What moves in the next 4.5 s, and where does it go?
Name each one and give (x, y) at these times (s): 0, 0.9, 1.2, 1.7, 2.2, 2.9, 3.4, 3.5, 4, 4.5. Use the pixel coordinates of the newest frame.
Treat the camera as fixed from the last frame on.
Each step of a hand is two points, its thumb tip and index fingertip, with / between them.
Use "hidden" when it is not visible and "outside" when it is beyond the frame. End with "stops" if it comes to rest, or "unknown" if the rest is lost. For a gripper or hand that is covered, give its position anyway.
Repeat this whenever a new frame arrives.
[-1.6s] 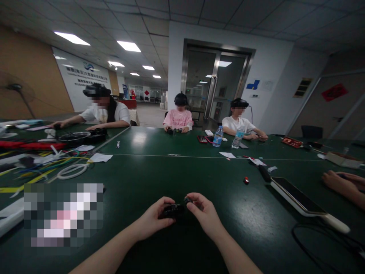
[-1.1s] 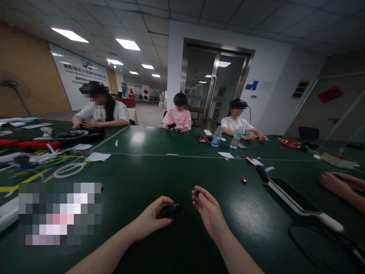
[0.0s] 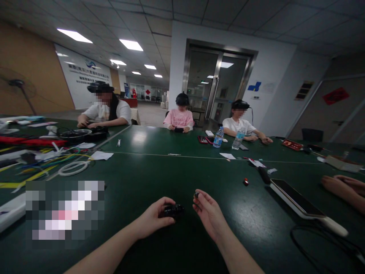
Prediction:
small dark metallic clip piece: (197, 196) (176, 212) (177, 214) (177, 212) stops
left hand: (173, 223)/(176, 206) (174, 224)/(177, 208) (175, 222)/(177, 207) (173, 217)/(175, 204) (173, 215)/(175, 204) (174, 215)/(176, 209) (174, 214)/(179, 211) (173, 214)/(178, 212) (174, 213)/(174, 199) (172, 218)/(174, 196)
right hand: (199, 195)/(197, 191) (177, 217)/(175, 210) (177, 219)/(175, 211) (179, 218)/(176, 206) (180, 217)/(177, 205) (180, 217)/(177, 206) (180, 216)/(176, 206) (180, 216)/(177, 206) (181, 217)/(179, 202) (180, 217)/(176, 207)

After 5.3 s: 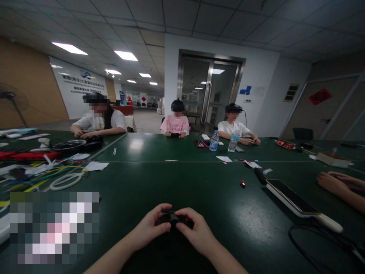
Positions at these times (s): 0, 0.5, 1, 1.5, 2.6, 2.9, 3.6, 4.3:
small dark metallic clip piece: (174, 218) (174, 217) (174, 218) (174, 219) (175, 224) (175, 224) (182, 211) (197, 198)
left hand: (171, 226)/(173, 209) (171, 221)/(173, 215) (170, 219)/(173, 215) (171, 223)/(173, 214) (172, 230)/(174, 217) (172, 229)/(174, 216) (173, 226)/(174, 213) (170, 226)/(171, 209)
right hand: (178, 225)/(174, 215) (178, 224)/(174, 213) (178, 222)/(174, 214) (178, 224)/(174, 213) (175, 228)/(173, 221) (175, 229)/(173, 221) (181, 215)/(180, 209) (200, 199)/(198, 193)

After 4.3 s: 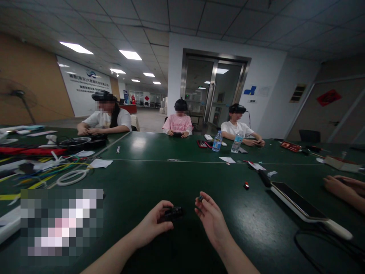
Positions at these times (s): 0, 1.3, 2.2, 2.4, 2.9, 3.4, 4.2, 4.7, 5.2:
small dark metallic clip piece: (200, 199) (194, 203) (178, 220) (178, 220) (176, 219) stops
right hand: (203, 199)/(201, 194) (197, 204)/(195, 199) (178, 228)/(176, 219) (179, 229)/(176, 215) (180, 224)/(176, 216) (181, 225)/(177, 210) (181, 225)/(177, 214) (180, 225)/(177, 212) (181, 225)/(178, 210)

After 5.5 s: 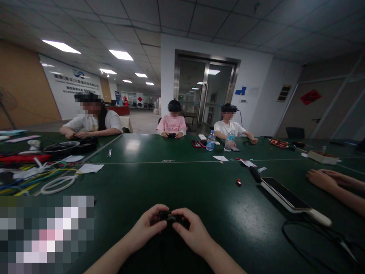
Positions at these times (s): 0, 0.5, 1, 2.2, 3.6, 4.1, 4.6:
left hand: (167, 223)/(169, 211) (166, 223)/(169, 211) (166, 222)/(170, 213) (166, 223)/(170, 213) (166, 221)/(167, 206) (169, 225)/(171, 216) (168, 231)/(172, 217)

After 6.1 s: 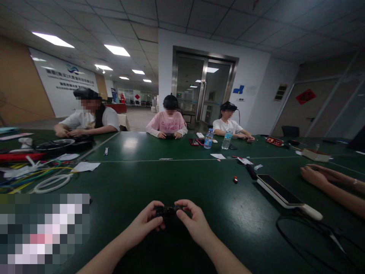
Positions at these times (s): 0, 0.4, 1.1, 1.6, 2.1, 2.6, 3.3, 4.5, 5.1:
small dark metallic clip piece: (177, 209) (183, 201) (191, 196) (190, 198) (178, 206) (169, 217) (169, 216) stops
right hand: (177, 211)/(175, 205) (184, 203)/(183, 195) (194, 197)/(192, 189) (191, 198)/(191, 191) (178, 209)/(177, 202) (170, 221)/(167, 213) (173, 220)/(168, 213) (173, 221)/(169, 211) (173, 219)/(170, 209)

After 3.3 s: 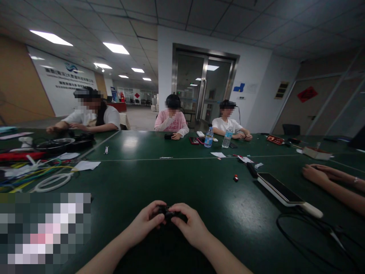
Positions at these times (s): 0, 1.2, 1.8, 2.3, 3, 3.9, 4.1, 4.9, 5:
small dark metallic clip piece: (169, 215) (169, 214) (169, 212) (168, 211) (168, 212) (169, 218) (172, 214) (184, 199) (187, 197)
left hand: (165, 214)/(167, 206) (165, 217)/(166, 207) (165, 216)/(168, 209) (164, 213)/(167, 209) (165, 221)/(167, 202) (165, 227)/(169, 209) (166, 226)/(169, 210) (164, 222)/(166, 207) (164, 223)/(166, 207)
right hand: (173, 219)/(168, 211) (173, 219)/(169, 209) (174, 218)/(171, 207) (175, 214)/(170, 206) (173, 219)/(172, 203) (169, 227)/(167, 217) (170, 226)/(168, 216) (184, 204)/(184, 196) (185, 202)/(186, 195)

